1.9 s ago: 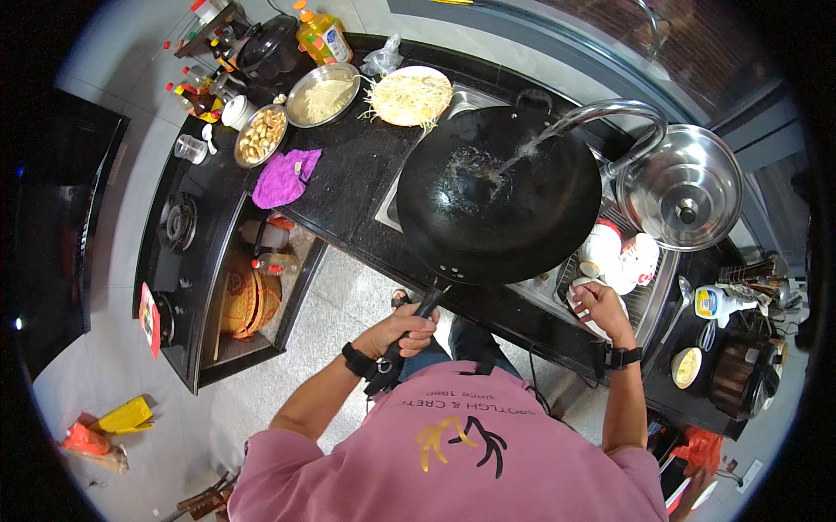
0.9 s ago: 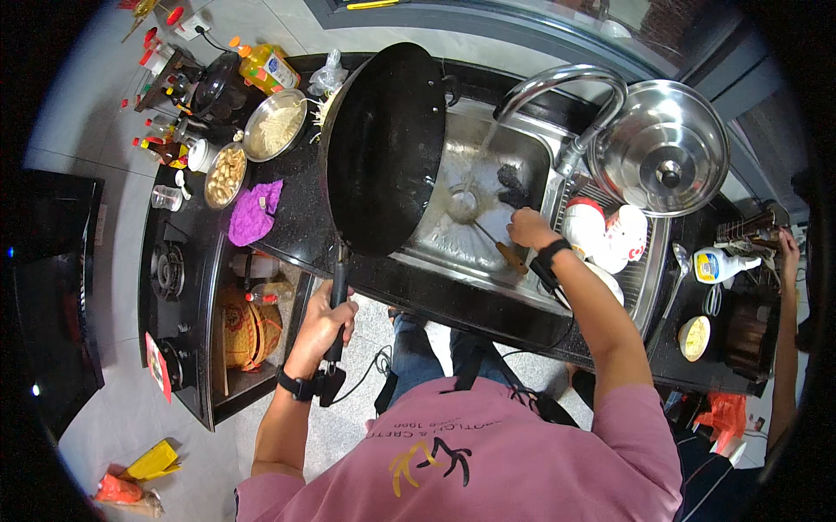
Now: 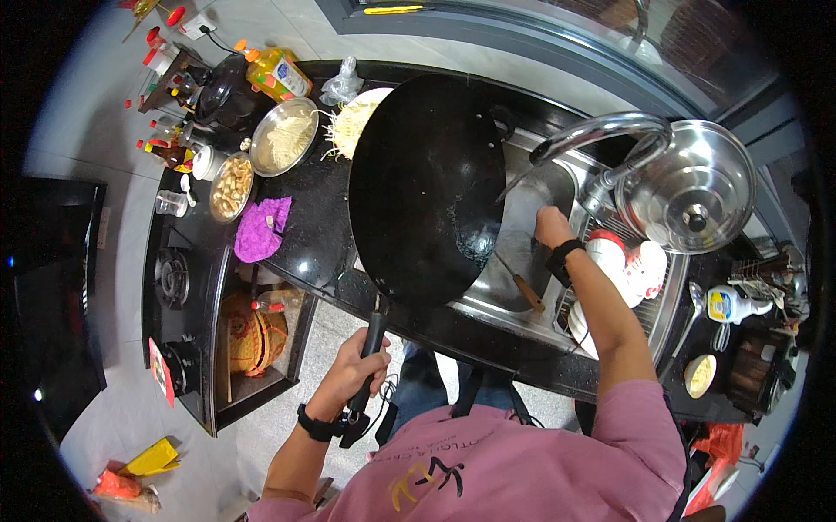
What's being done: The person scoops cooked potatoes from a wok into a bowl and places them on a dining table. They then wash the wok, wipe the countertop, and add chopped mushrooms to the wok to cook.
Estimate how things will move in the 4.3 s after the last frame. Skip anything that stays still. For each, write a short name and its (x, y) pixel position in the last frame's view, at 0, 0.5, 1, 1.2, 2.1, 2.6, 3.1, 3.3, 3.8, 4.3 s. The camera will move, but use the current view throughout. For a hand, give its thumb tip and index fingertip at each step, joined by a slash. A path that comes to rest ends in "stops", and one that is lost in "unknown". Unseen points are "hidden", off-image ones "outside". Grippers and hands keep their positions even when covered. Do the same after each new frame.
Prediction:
black wok: (427, 191) (451, 230) (462, 231) (459, 228) (457, 221) (454, 219) (451, 219) (451, 211) (451, 217) (451, 219)
steel wool scourer: (517, 248) (505, 276) (499, 242) (441, 275) (474, 212) (371, 229) (420, 207) (361, 225) (445, 151) (359, 251)
left hand: (386, 358)/(387, 345) (415, 363)/(417, 356) (421, 355)/(425, 349) (418, 351)/(424, 347) (408, 343)/(413, 340) stops
right hand: (541, 226)/(542, 225) (512, 261)/(527, 254) (509, 268)/(513, 264) (477, 291)/(472, 282) (517, 236)/(509, 215) (426, 267)/(414, 236) (471, 253)/(472, 236) (426, 265)/(429, 237) (489, 192)/(511, 171) (449, 290)/(435, 263)

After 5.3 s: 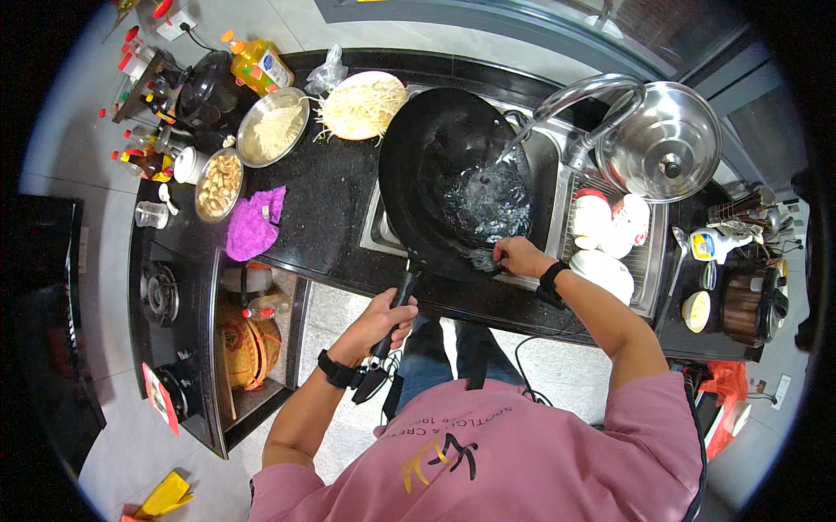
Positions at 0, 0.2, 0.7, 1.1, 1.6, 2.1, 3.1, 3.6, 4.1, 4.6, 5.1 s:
black wok: (456, 183) (451, 179) (406, 136) (388, 109) (308, 135) (139, 272) (130, 301) (133, 294) stops
steel wool scourer: (485, 260) (490, 244) (493, 227) (481, 244) stops
left hand: (416, 311)/(414, 305) (411, 312)/(409, 305) (385, 314)/(377, 302) (373, 336)/(361, 312) (289, 355)/(287, 337) (169, 375)/(172, 377) (162, 366)/(166, 368) (160, 391)/(144, 389) (279, 429)/(268, 425) (242, 427)/(242, 421) (156, 392)/(159, 387)
right hand: (504, 263)/(495, 252) (505, 247)/(503, 236) (493, 235)/(496, 223) (500, 246)/(499, 233) (558, 220)/(554, 212) (512, 247)/(515, 238) (503, 250)/(494, 262) (569, 200)/(564, 200) (597, 161)/(594, 162) (315, 270)/(332, 278) (199, 340)/(204, 340)

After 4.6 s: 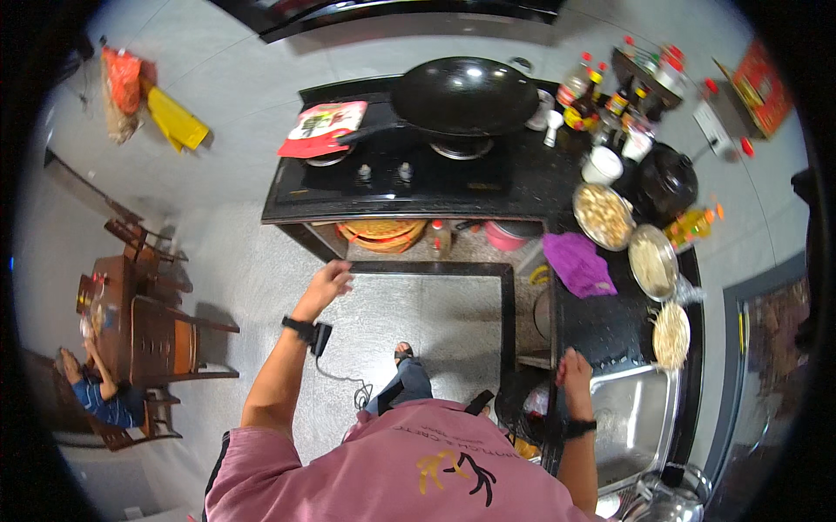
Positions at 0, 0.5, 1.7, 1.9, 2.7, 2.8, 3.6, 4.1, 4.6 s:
purple cloth: (577, 264) (577, 264) (577, 264) (577, 264) (577, 264) (577, 264) (577, 259) (574, 286) (569, 377)
left hand: (347, 271)/(350, 265) (355, 135)/(361, 139) (324, 382)/(328, 386) (322, 371)/(327, 374) (338, 406)/(343, 409) (335, 399)/(339, 401) (314, 326)/(317, 328) (336, 344)/(336, 344) (386, 340)/(384, 337)
right hand: (571, 350)/(565, 365) (433, 195)/(431, 200) (415, 190)/(423, 173) (417, 188)/(423, 170) (438, 208)/(459, 185) (460, 225)/(477, 210) (563, 268)/(581, 262) (548, 306)/(565, 293) (562, 403)/(574, 388)

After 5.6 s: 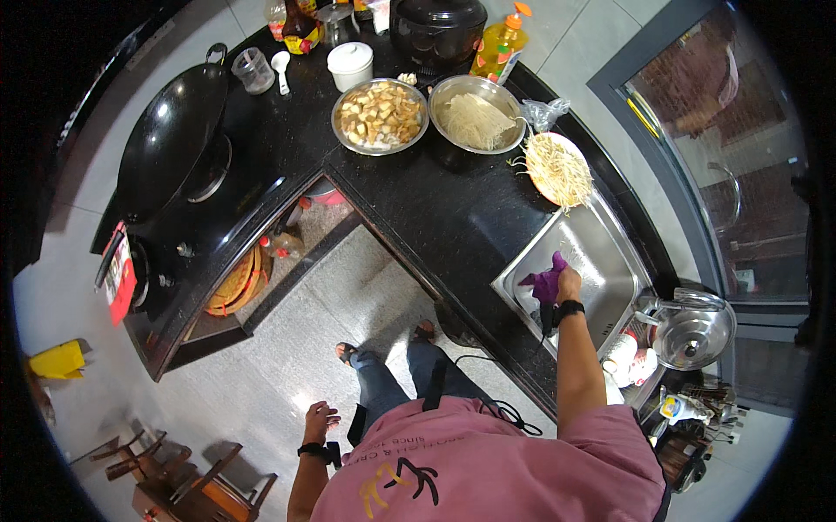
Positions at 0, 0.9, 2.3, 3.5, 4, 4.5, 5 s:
purple cloth: (546, 279) (481, 244) stops
plate of bean sprouts: (558, 170) (562, 167) (601, 224) (570, 168) stops
left hand: (326, 405)/(325, 401) (317, 424)/(317, 420) (323, 410)/(321, 405) (331, 403)/(330, 399) (190, 346)/(195, 343) (102, 265)/(113, 261) (98, 253)/(102, 258)
right hand: (559, 262)/(551, 268) (557, 193)/(548, 188) (597, 256)/(589, 251) (554, 200)/(549, 199) (561, 219)/(553, 217) (579, 317)/(573, 310) (563, 350)/(555, 347)

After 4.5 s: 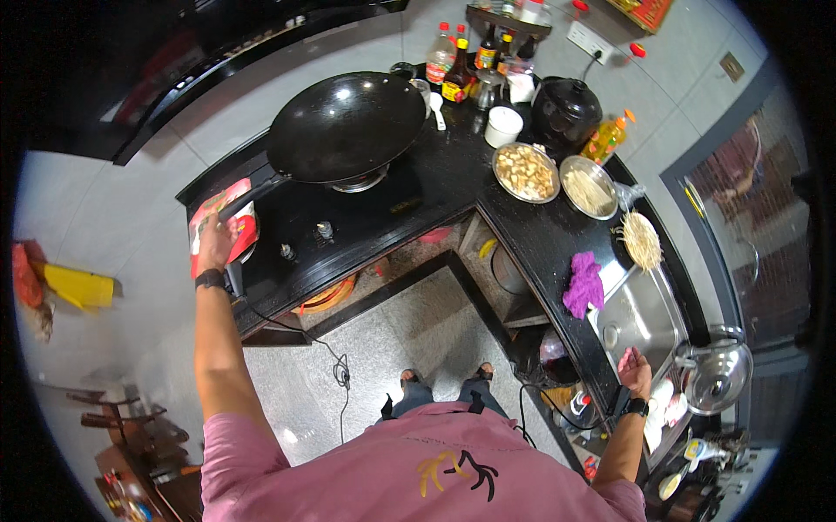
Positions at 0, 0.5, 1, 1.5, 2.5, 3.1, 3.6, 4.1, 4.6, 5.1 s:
metal spatula with wooden handle: (626, 363) (626, 363) (626, 363) (618, 360) (646, 370) (605, 325) (609, 277) (453, 118) (388, 137) (356, 134)
left hand: (211, 209)/(225, 212) (204, 197)/(207, 204) (224, 261)/(232, 269) (345, 368)/(351, 373) (395, 383)/(393, 381) (360, 416)/(360, 415) (346, 440)/(347, 437) (332, 441)/(334, 440) (336, 365)/(332, 349) (265, 395)/(264, 382)
right hand: (639, 352)/(634, 347) (628, 375)/(622, 373) (648, 412)/(645, 409) (621, 382)/(622, 385) (642, 386)/(634, 388) (610, 355)/(601, 361) (607, 324)/(597, 331) (503, 139)/(492, 122) (422, 115)/(407, 113) (383, 115)/(380, 111)

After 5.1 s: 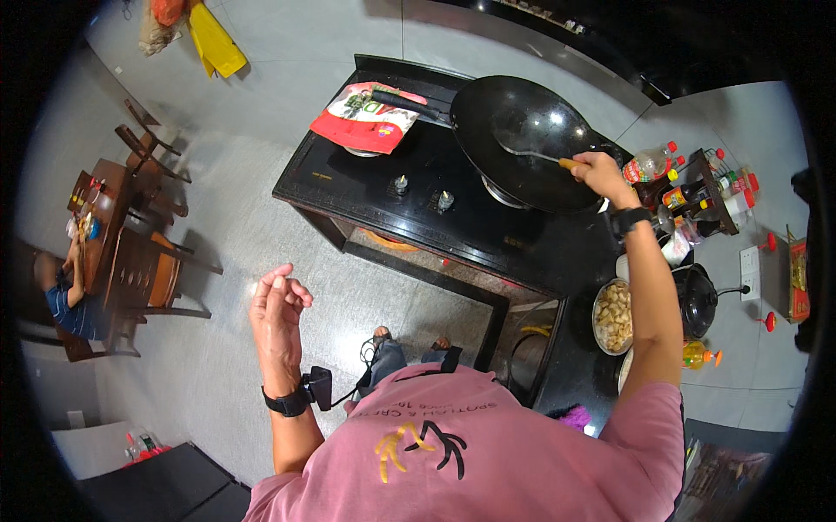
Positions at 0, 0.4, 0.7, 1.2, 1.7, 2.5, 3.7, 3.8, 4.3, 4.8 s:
metal spatula with wooden handle: (538, 155) (580, 197) (547, 175) (533, 132) (594, 196) (572, 511) (540, 160) (532, 144) (552, 133) (641, 358)
left hand: (279, 279)/(288, 268) (328, 271)/(336, 264) (332, 279)/(339, 274) (360, 276)/(366, 271) (395, 260)/(403, 260) (389, 110)/(394, 98) (402, 114)/(391, 104) (401, 115)/(390, 105) (401, 113)/(394, 104) (399, 109)/(395, 96)
right hand: (574, 169)/(574, 162) (631, 180)/(624, 178) (586, 202)/(575, 188) (556, 170)/(554, 151) (613, 275)/(621, 245) outside (581, 194)/(578, 178) (567, 184)/(565, 166) (582, 187)/(582, 166) (611, 434)/(629, 419)

